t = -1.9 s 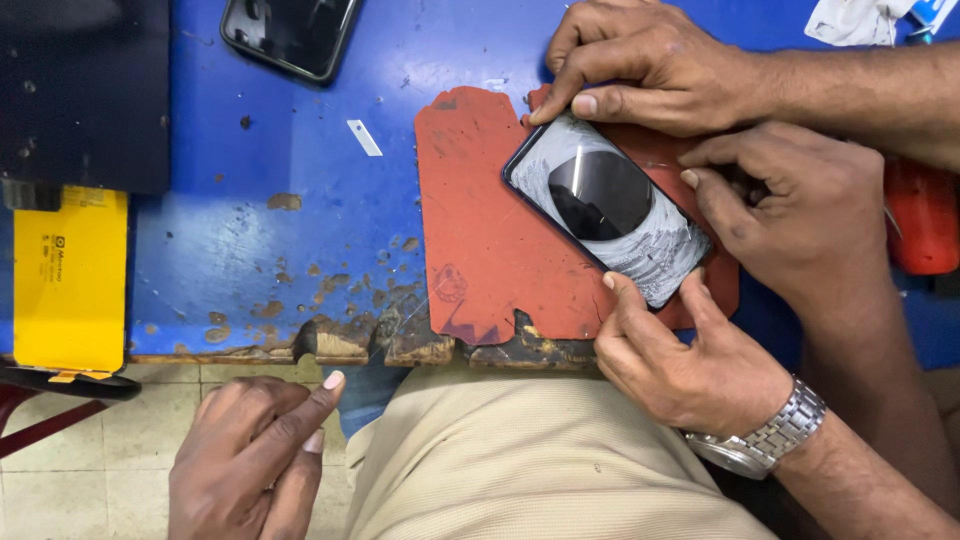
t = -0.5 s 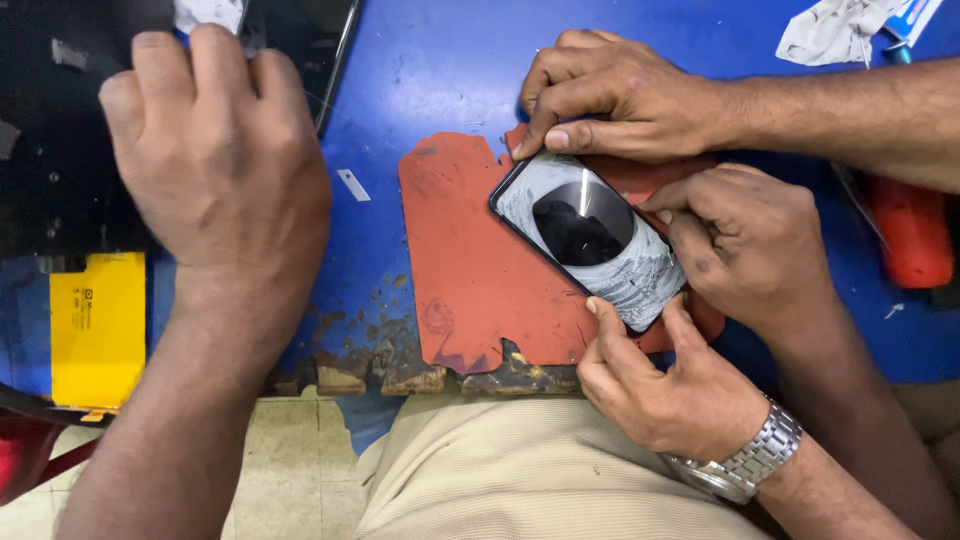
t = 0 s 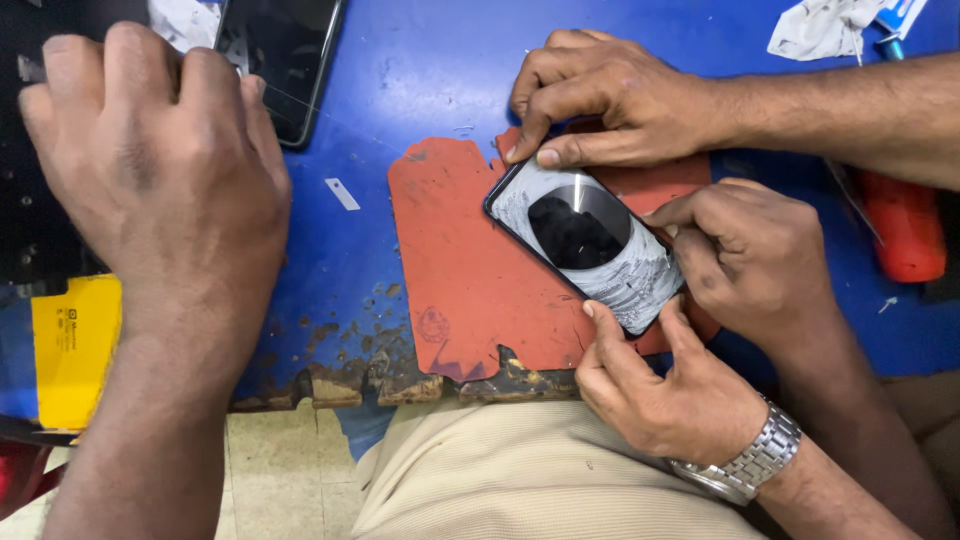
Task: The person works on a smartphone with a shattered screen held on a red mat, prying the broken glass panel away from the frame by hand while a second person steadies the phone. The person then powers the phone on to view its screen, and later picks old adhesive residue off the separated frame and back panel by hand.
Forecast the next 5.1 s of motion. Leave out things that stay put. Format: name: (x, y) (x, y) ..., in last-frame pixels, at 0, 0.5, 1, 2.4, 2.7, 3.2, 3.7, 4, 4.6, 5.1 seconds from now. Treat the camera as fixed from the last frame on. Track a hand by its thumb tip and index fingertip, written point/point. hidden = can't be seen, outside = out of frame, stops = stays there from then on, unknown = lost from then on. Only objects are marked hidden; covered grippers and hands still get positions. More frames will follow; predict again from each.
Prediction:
thin cutting wire: (367, 138) (343, 113) (348, 134) (359, 136) hidden hidden hidden (452, 66) (459, 69) hidden
left hand: (202, 137)/(196, 137) (184, 127)/(176, 125) (208, 142)/(198, 144) (250, 137)/(234, 146) (257, 88)/(236, 81) outside (320, 44)/(302, 34) (325, 49)/(305, 48) (345, 56)/(332, 56) (377, 69)/(367, 65)
right hand: (609, 384)/(611, 349) (586, 375)/(590, 339) (594, 373)/(594, 338) (592, 370)/(597, 334) (582, 357)/(586, 324) (570, 337)/(570, 302) (619, 330)/(621, 300) (617, 329)/(627, 300) (608, 332)/(619, 298) (609, 333)/(610, 295)

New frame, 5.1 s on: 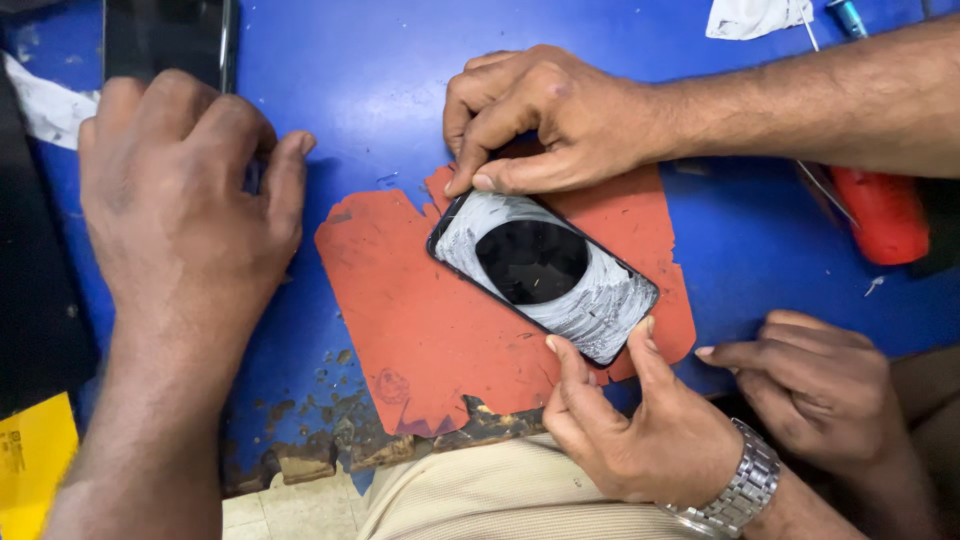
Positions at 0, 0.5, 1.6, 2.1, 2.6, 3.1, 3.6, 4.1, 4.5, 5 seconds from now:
small clear wire spool with yellow label: hidden hidden hidden hidden hidden hidden hidden hidden outside (340, 477)
left hand: (273, 169)/(258, 170) (293, 193)/(262, 198) (297, 185)/(253, 191) (287, 186)/(248, 185) (262, 191)/(228, 189) (223, 200)/(189, 187) outside outside outside (388, 479)/(409, 427)
right hand: (594, 412)/(588, 371) (572, 425)/(572, 386) (573, 436)/(576, 397) (572, 436)/(575, 396) (571, 436)/(573, 396) (567, 440)/(572, 402) (563, 446)/(566, 409) (600, 442)/(549, 412) (728, 489)/(718, 444) (718, 292)/(685, 259)

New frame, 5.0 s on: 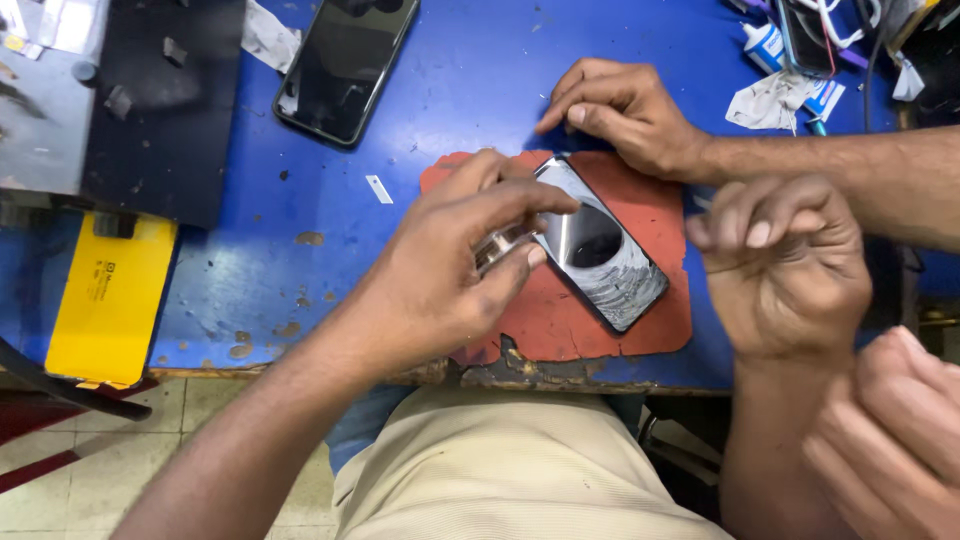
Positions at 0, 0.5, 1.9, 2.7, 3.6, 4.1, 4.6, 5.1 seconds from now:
smartphone with shattered screen: (595, 243) (585, 238) (555, 261) stops
small clear wire spool with yellow label: (506, 243) (494, 210) (499, 130) (498, 131) hidden hidden hidden hidden
left hand: (537, 251)/(571, 206) (495, 212)/(491, 178) (501, 155)/(530, 128) (503, 155)/(532, 129) (488, 180)/(516, 156) (479, 224)/(493, 195) (493, 219)/(498, 196) (492, 210)/(492, 200)
right hand: (730, 257)/(711, 228) (686, 368)/(650, 340) (549, 353)/(493, 309) (557, 332)/(482, 297) (537, 359)/(491, 305) (529, 367)/(489, 312) (534, 361)/(487, 306) (542, 352)/(489, 303)

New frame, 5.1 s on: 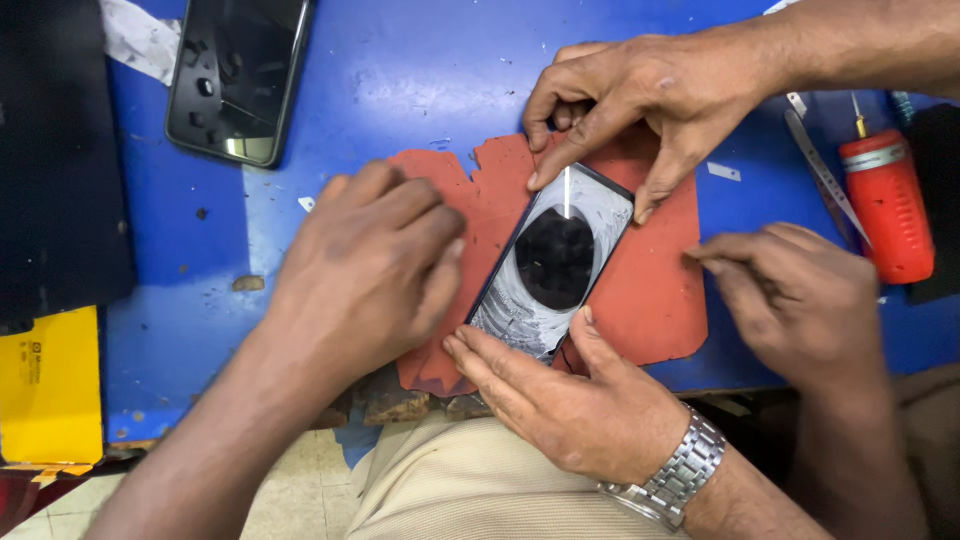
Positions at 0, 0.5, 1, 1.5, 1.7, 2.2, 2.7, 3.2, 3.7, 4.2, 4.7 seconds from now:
left hand: (453, 248)/(451, 235) (423, 258)/(422, 233) (456, 257)/(462, 230) (416, 277)/(420, 244) (339, 293)/(354, 264) (509, 255)/(506, 233) (358, 295)/(371, 267) (441, 259)/(435, 244) (437, 277)/(434, 256) (342, 290)/(348, 270) (507, 265)/(497, 244)
right hand: (538, 382)/(470, 339) (588, 335)/(466, 335) (578, 355)/(470, 346) (580, 351)/(470, 340) (557, 370)/(477, 345) (564, 371)/(468, 346) (575, 357)/(473, 344) (536, 393)/(475, 345) (560, 370)/(477, 347) (546, 385)/(479, 345) (541, 392)/(466, 347)

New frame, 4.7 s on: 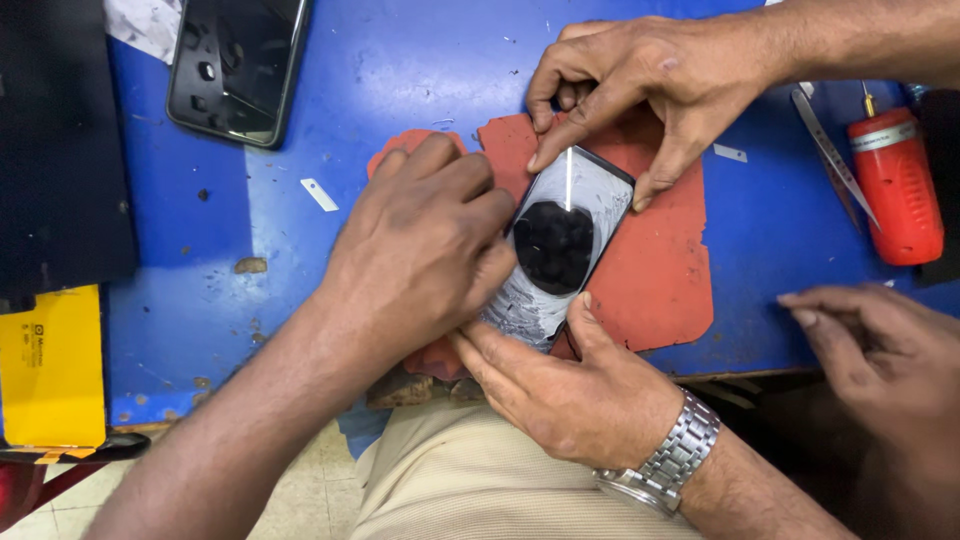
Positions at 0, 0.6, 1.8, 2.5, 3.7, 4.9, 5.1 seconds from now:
left hand: (503, 244)/(493, 223) (303, 321)/(316, 290) (349, 311)/(360, 278) (385, 265)/(392, 248) (279, 353)/(294, 322) (441, 276)/(438, 257) (382, 309)/(394, 279)
right hand: (537, 376)/(462, 329) (539, 370)/(468, 330) (552, 364)/(473, 331) (548, 367)/(473, 331) (542, 366)/(465, 330) (537, 380)/(464, 338) (530, 388)/(466, 336)

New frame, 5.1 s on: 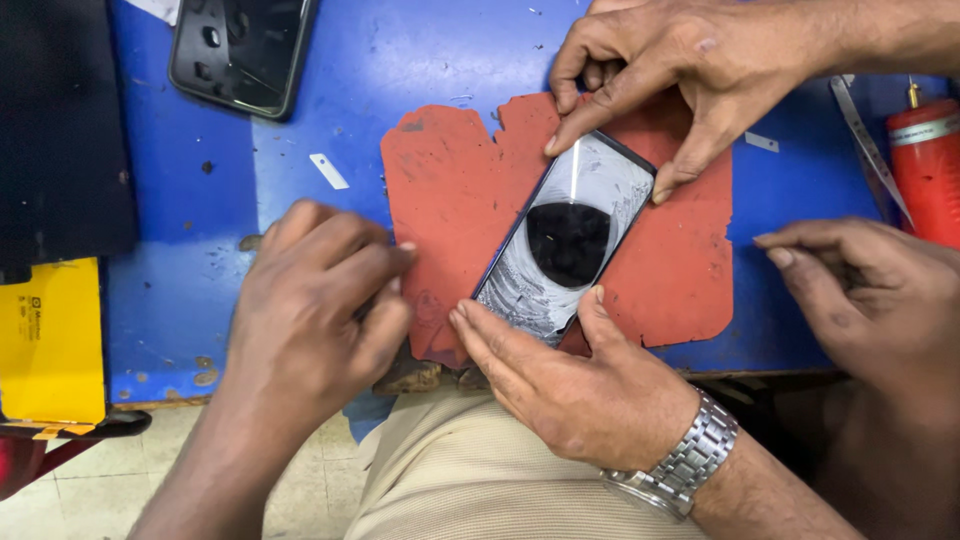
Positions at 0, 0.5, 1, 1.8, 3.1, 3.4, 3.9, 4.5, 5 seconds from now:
small clear wire spool with yellow label: hidden (235, 389) hidden hidden hidden (215, 394) (247, 329) (278, 305) (272, 295)
thin cutting wire: hidden hidden hidden (523, 211) (500, 263) hidden hidden hidden hidden
left hand: (391, 290)/(404, 258) (269, 354)/(284, 316) (359, 256)/(370, 238) (485, 251)/(496, 217) (293, 359)/(316, 314) (251, 361)/(273, 317) (285, 298)/(306, 258) (327, 270)/(339, 243) (314, 307)/(342, 263)
right hand: (539, 376)/(475, 321) (541, 371)/(477, 317) (558, 360)/(477, 319) (541, 381)/(484, 330) (538, 389)/(486, 327) (522, 395)/(486, 322) (542, 382)/(487, 321) (551, 368)/(484, 326) (537, 389)/(481, 332)

